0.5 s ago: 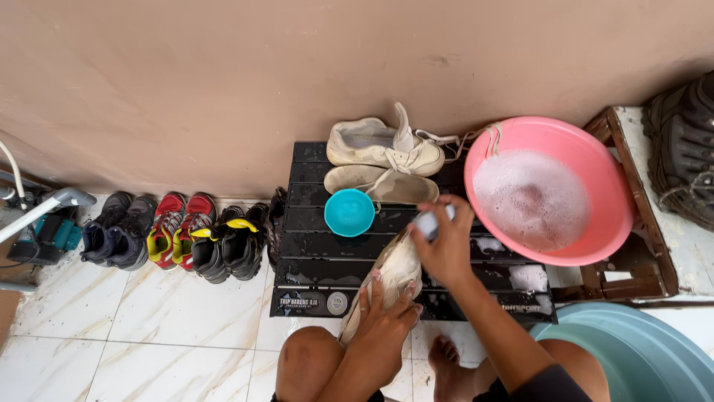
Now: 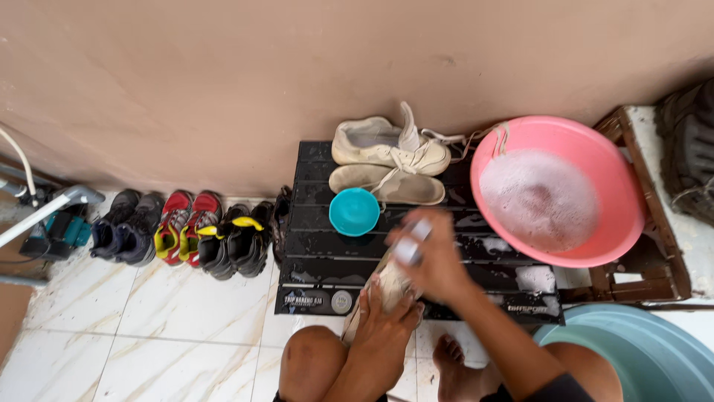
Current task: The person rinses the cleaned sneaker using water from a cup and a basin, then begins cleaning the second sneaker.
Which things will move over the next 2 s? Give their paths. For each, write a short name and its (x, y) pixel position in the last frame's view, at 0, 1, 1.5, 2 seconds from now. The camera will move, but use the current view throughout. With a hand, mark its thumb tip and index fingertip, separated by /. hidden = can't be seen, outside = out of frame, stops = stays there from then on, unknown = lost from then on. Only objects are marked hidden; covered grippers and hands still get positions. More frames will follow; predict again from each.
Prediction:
small gray-white scrub brush: (412, 242) (433, 222) (409, 246) (396, 272)
right hand: (393, 252)/(391, 232) (410, 225)/(424, 212) (394, 260)/(399, 228) (381, 286)/(377, 272)

